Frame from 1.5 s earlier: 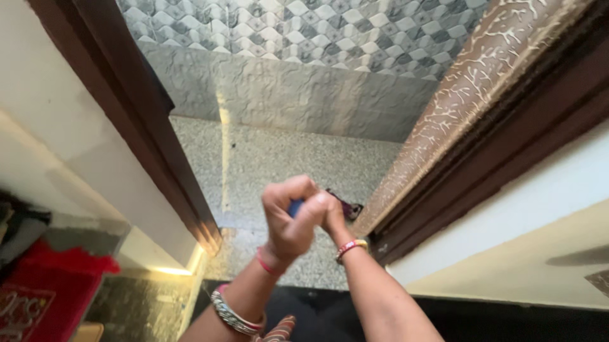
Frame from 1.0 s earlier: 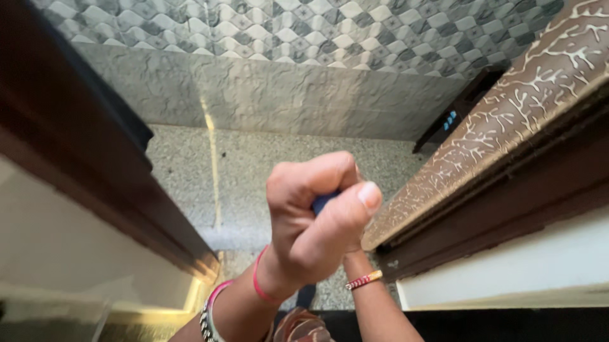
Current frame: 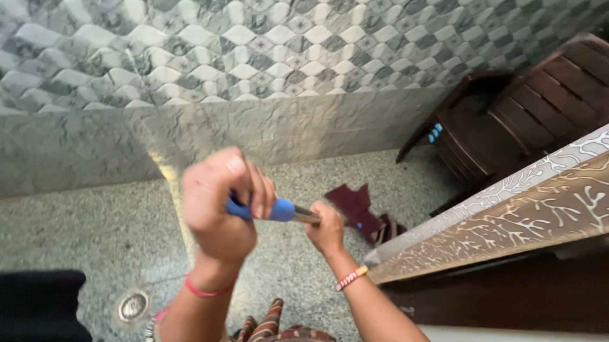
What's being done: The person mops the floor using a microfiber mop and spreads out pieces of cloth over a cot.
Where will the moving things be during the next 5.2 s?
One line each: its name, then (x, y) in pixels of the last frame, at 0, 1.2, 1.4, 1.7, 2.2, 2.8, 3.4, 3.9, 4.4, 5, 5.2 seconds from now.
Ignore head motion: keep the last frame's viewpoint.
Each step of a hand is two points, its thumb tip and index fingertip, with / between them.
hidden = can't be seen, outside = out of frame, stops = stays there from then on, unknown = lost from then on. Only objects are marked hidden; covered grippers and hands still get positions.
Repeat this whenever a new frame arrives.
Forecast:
blue-handled mop with maroon cloth: (309, 218) (377, 161) (361, 151) (341, 128) (370, 144) (287, 134) (148, 174) (66, 237) (130, 259) (333, 228) (380, 217)
left hand: (227, 160)/(235, 200) (358, 123)/(351, 139) (333, 104)/(329, 123) (303, 18)/(302, 53) (366, 111)/(359, 118) (223, 49)/(225, 79) (14, 95)/(23, 154) (24, 180)/(5, 208) (167, 148)/(158, 156) (515, 204)/(517, 196) (465, 263)/(469, 267)
right hand: (310, 216)/(313, 216) (369, 178)/(372, 168) (358, 168)/(356, 161) (330, 152)/(330, 148) (367, 161)/(371, 149) (291, 156)/(286, 153) (168, 190)/(155, 184) (18, 261)/(26, 261) (115, 274)/(134, 270) (322, 188)/(322, 187) (349, 203)/(341, 202)

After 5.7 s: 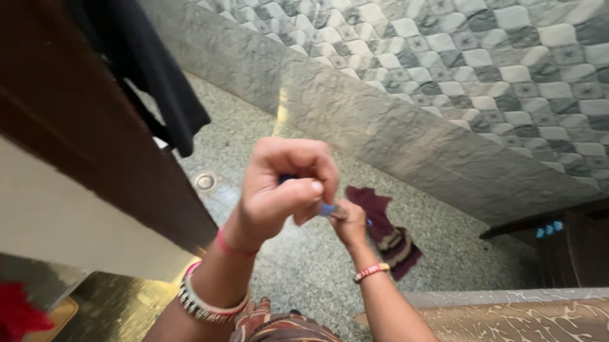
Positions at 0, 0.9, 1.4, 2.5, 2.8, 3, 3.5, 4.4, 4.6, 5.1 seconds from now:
blue-handled mop with maroon cloth: (337, 213) (202, 273) outside outside outside outside hidden hidden hidden hidden
left hand: (317, 185)/(322, 199) outside outside unknown
right hand: (331, 210)/(337, 211) (218, 245)/(225, 243) (311, 301)/(305, 301) outside outside outside outside outside outside outside

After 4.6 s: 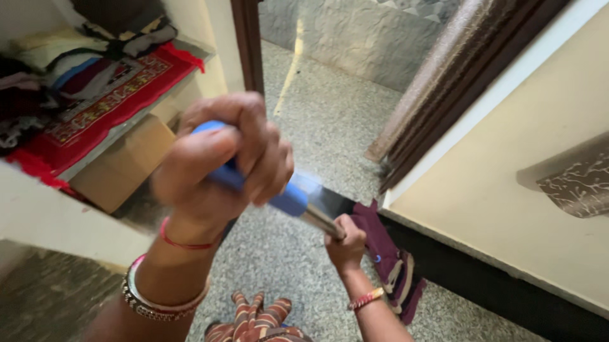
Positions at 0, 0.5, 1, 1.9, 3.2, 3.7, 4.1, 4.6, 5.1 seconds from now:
blue-handled mop with maroon cloth: (329, 226) (297, 241) outside outside outside hidden outside outside outside
left hand: (226, 143)/(231, 167) (187, 238)/(165, 267) outside unknown
right hand: (333, 222)/(335, 226) (306, 223)/(308, 223) (201, 297)/(203, 291) outside outside outside outside outside outside

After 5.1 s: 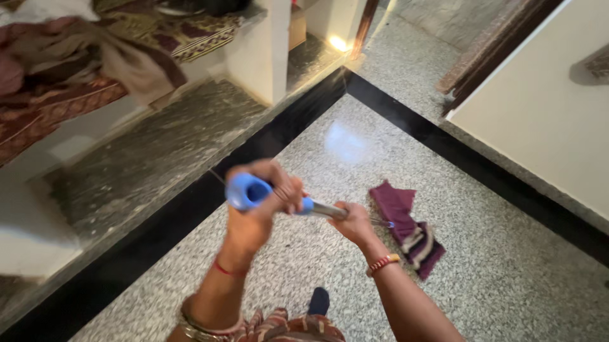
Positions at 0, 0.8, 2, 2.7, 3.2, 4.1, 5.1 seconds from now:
blue-handled mop with maroon cloth: (331, 211) (163, 290) (169, 307) (309, 166) (236, 134) (229, 50) (342, 35)
left hand: (299, 177)/(291, 198) outside unknown
right hand: (329, 220)/(333, 216) (210, 253)/(213, 253) (211, 254)/(215, 250) (310, 180)/(318, 162) (243, 153)/(245, 145) (240, 70)/(245, 75) (345, 47)/(343, 52)

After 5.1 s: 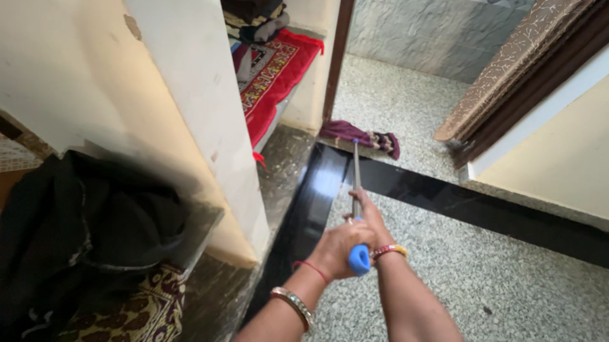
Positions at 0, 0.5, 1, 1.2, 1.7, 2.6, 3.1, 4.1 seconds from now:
blue-handled mop with maroon cloth: (357, 195) (334, 293) outside outside hidden hidden hidden hidden
left hand: (371, 257)/(367, 251) outside unknown
right hand: (357, 193)/(350, 191) (329, 299)/(325, 282) outside outside unknown

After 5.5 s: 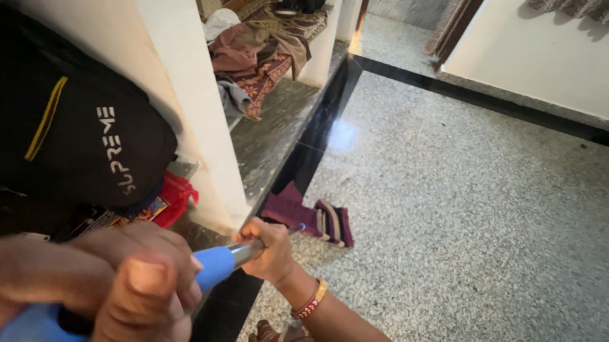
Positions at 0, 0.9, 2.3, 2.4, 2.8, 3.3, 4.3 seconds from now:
blue-handled mop with maroon cloth: (249, 250) (349, 101) (377, 12) (378, 4) (397, 0) (413, 32) outside
left hand: (160, 271)/(134, 295) (356, 67)/(350, 76) outside outside outside (404, 9)/(405, 8) outside
right hand: (233, 237)/(248, 239) (326, 122)/(333, 120) (367, 37)/(367, 34) (368, 29)/(368, 26) (390, 22)/(390, 20) (410, 54)/(410, 53) (370, 8)/(373, 11)

